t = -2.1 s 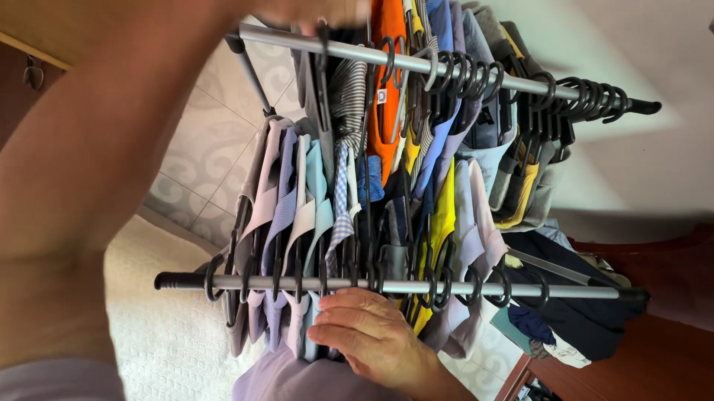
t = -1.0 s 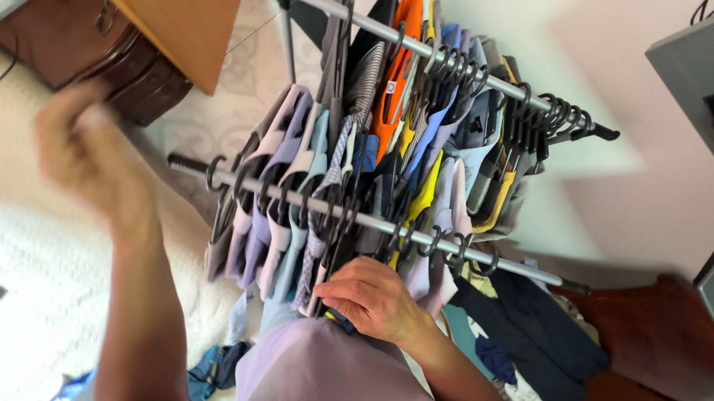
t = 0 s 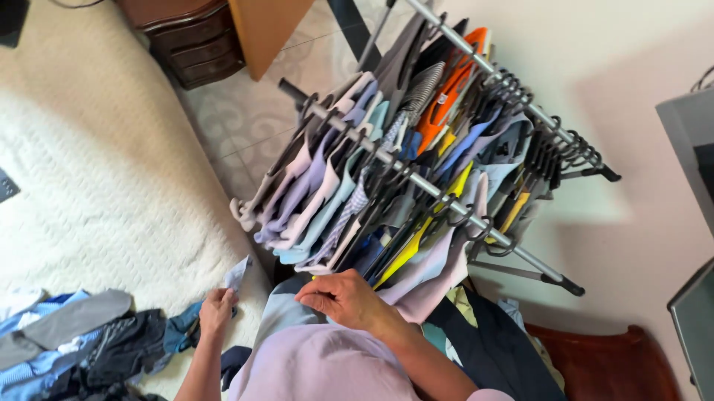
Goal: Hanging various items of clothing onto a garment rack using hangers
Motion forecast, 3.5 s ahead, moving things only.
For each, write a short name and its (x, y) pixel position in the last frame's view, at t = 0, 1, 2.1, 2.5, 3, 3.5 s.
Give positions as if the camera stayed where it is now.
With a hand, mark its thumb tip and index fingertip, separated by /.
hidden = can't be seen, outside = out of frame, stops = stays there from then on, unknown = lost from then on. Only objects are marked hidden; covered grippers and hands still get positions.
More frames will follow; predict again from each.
navy socks: (234, 362) (234, 362) (234, 362) (234, 362) outside outside
left hand: (231, 291)/(232, 296) (300, 370)/(301, 370) outside/(338, 400) outside outside outside
right hand: (303, 301)/(298, 298) (333, 336)/(331, 350) (327, 390)/(327, 383) (336, 376)/(337, 369) (331, 382)/(333, 376) (328, 377)/(335, 367)

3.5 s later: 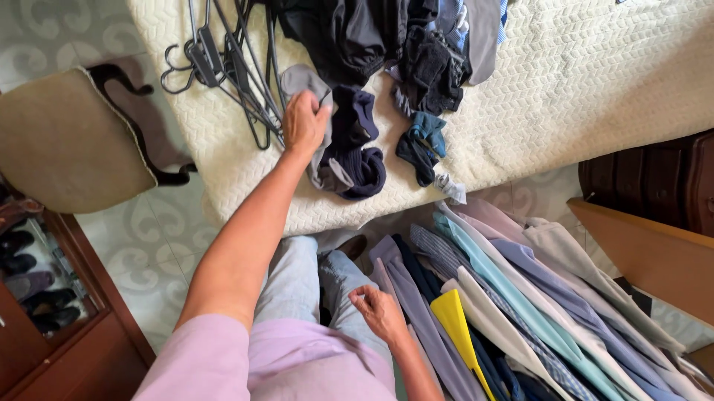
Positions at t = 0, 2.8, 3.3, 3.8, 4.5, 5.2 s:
blue striped dress shirt: (452, 16) outside (444, 55) (436, 23) (487, 62) (381, 97)
gray sock: (312, 123) (308, 156) stops
right hand: (352, 296)/(354, 300) (455, 32)/(459, 24) (596, 2)/outside (620, 13)/outside outside (521, 232)/(543, 176)

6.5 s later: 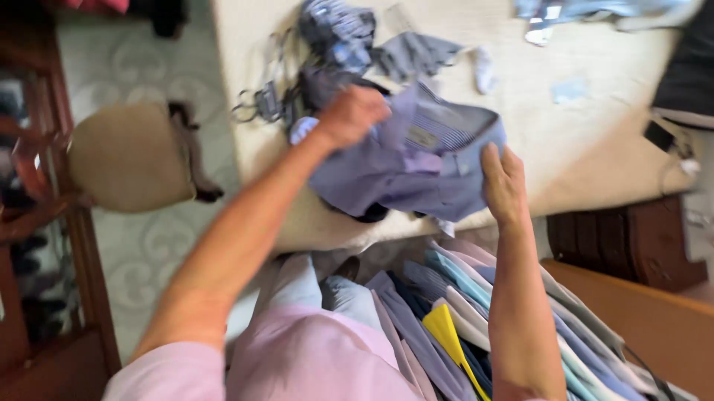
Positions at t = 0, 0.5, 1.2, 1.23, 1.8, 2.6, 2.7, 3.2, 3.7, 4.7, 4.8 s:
blue striped dress shirt: (413, 162) (369, 165) (370, 161) (373, 161) (433, 175) (466, 227) (466, 225) (447, 218) (441, 216) (457, 212) (458, 210)
black plastic hanger: hidden (279, 112) (237, 75) (241, 75) (358, 112) (420, 173) (419, 169) (439, 187) (470, 202) (495, 193) (501, 197)
left hand: (389, 110)/(384, 114) (291, 141)/(295, 142) (241, 111)/(241, 93) (241, 109)/(240, 92) (331, 129)/(329, 114) (395, 169)/(402, 163) (388, 167)/(394, 160) (422, 183)/(426, 179) (461, 201)/(463, 194) (470, 182)/(478, 177) (475, 184)/(483, 181)
right hand: (488, 144)/(480, 162) (429, 161)/(424, 169) (444, 176)/(437, 173) (447, 175)/(440, 175) (514, 183)/(504, 190) (568, 248)/(552, 244) (570, 247)/(552, 243) (521, 241)/(512, 235) (486, 239)/(493, 239) (530, 216)/(518, 217) (530, 210)/(518, 216)

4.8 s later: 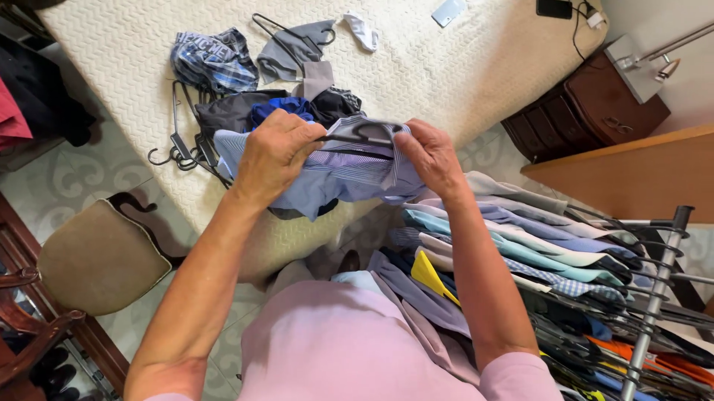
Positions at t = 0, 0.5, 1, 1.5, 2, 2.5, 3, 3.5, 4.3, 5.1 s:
blue striped dress shirt: (335, 167) (326, 161) (331, 156) (377, 199) (412, 274) (380, 288) (362, 317) (410, 383) (398, 346) (422, 323)
black plastic hanger: (351, 139) (331, 119) (298, 105) (344, 161) (423, 243) (420, 268) (528, 343) (492, 360) (449, 302) (415, 326)
left hand: (323, 139)/(329, 134) (285, 118)/(287, 112) (258, 94)/(260, 91) (303, 144)/(314, 132) (376, 223)/(377, 220) (317, 258)/(323, 251) (220, 203)/(211, 208) (366, 311)/(379, 275) (369, 284)/(383, 279) (360, 329)/(372, 309)
right hand: (401, 137)/(399, 147) (400, 149)/(415, 108) (462, 153)/(461, 155) (527, 208)/(508, 183) (475, 274)/(477, 267) (473, 307)/(478, 299) (564, 393)/(559, 371) outside/(551, 397) (438, 361)/(488, 376) (401, 306)/(431, 297)

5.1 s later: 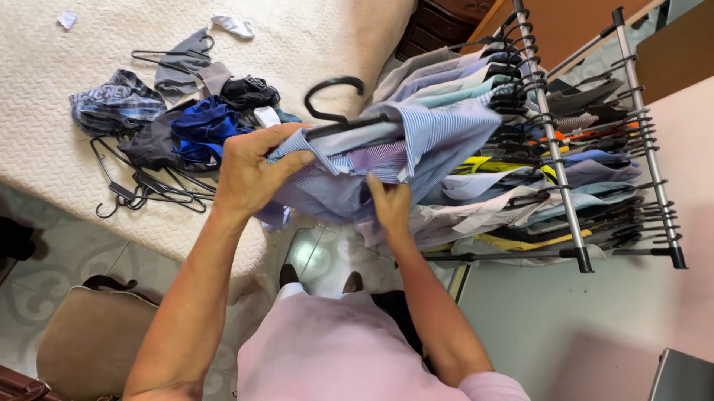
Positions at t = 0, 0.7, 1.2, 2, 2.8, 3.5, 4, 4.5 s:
blue striped dress shirt: (374, 162) (353, 182) (346, 188) (335, 185) (342, 198) (337, 204) (309, 191) (306, 191)
black plastic hanger: (346, 126) (339, 144) (332, 148) (322, 150) (324, 164) (346, 177) (349, 173) (359, 183)
left hand: (310, 155)/(308, 130) (311, 161)/(307, 152) (313, 161)/(318, 147) (307, 160)/(305, 157) (304, 180)/(311, 150) (302, 184)/(301, 174) (238, 155)/(243, 152) (245, 144)/(249, 139)
right hand: (365, 182)/(385, 165) (358, 208)/(367, 217) (353, 215)/(363, 226) (357, 221)/(363, 222) (384, 180)/(386, 179) (383, 194)/(384, 183) (384, 190)/(383, 170) (362, 207)/(371, 196)

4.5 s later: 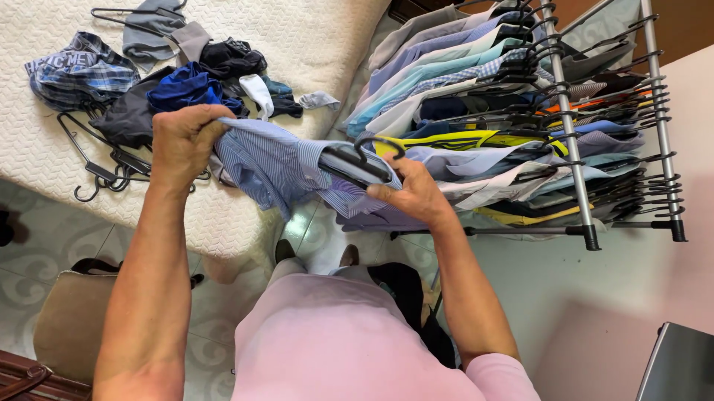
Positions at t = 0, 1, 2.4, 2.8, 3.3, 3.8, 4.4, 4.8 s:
blue striped dress shirt: (301, 173) (317, 133) (393, 8) outside outside outside outside outside
black plastic hanger: (359, 163) (298, 72) outside outside outside outside outside outside
left hand: (230, 120)/(235, 115) (303, 100)/(297, 111) outside outside outside outside outside outside
right hand: (363, 189)/(373, 176) (332, 202)/(328, 181) (427, 102)/(423, 94) (435, 81)/(431, 76) (489, 86)/(486, 81) (547, 68)/(566, 66) (538, 71)/(552, 77) (539, 71)/(552, 73)

